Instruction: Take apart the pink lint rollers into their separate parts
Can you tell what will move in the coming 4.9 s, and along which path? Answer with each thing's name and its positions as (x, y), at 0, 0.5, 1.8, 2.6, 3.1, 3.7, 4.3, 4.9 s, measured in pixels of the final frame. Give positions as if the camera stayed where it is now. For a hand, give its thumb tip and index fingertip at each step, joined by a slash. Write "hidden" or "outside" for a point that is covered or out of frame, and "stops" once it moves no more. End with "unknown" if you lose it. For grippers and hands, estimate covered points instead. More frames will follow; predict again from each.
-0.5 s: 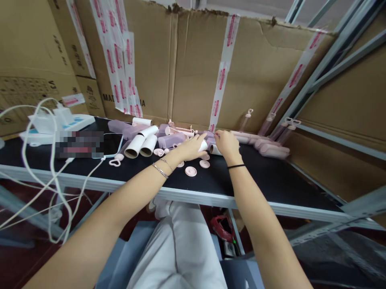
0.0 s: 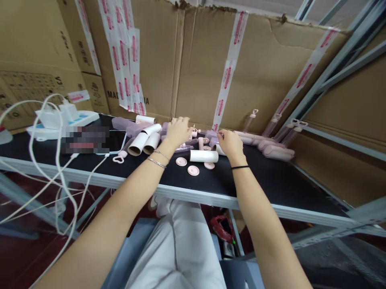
pink curved roller frame: (184, 130) (186, 131) (187, 130) (192, 108) (198, 123) (199, 125) stops
left hand: (193, 130)/(189, 124) (180, 130)/(177, 124) (182, 126)/(179, 124) (195, 125)/(198, 121) (199, 136)/(201, 135) (203, 135)/(201, 137) (201, 134)/(200, 138) (202, 137)/(198, 142)
right hand: (220, 135)/(218, 134) (218, 136)/(216, 136) (216, 137)/(215, 137) (211, 128)/(206, 128) (209, 137)/(209, 143) stops

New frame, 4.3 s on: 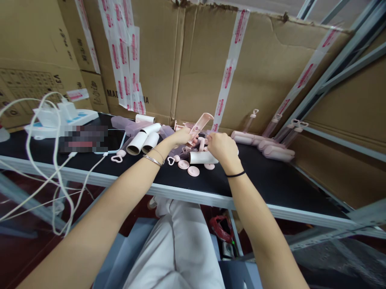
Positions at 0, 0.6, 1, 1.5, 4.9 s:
pink curved roller frame: (200, 126) (199, 126) (193, 121) (195, 123) hidden
thin pink rod: hidden hidden (205, 128) (202, 134) (247, 148)
right hand: (209, 136)/(210, 142) (207, 138)/(208, 140) (210, 137)/(210, 137) (207, 137)/(210, 139) (247, 156)/(248, 155)

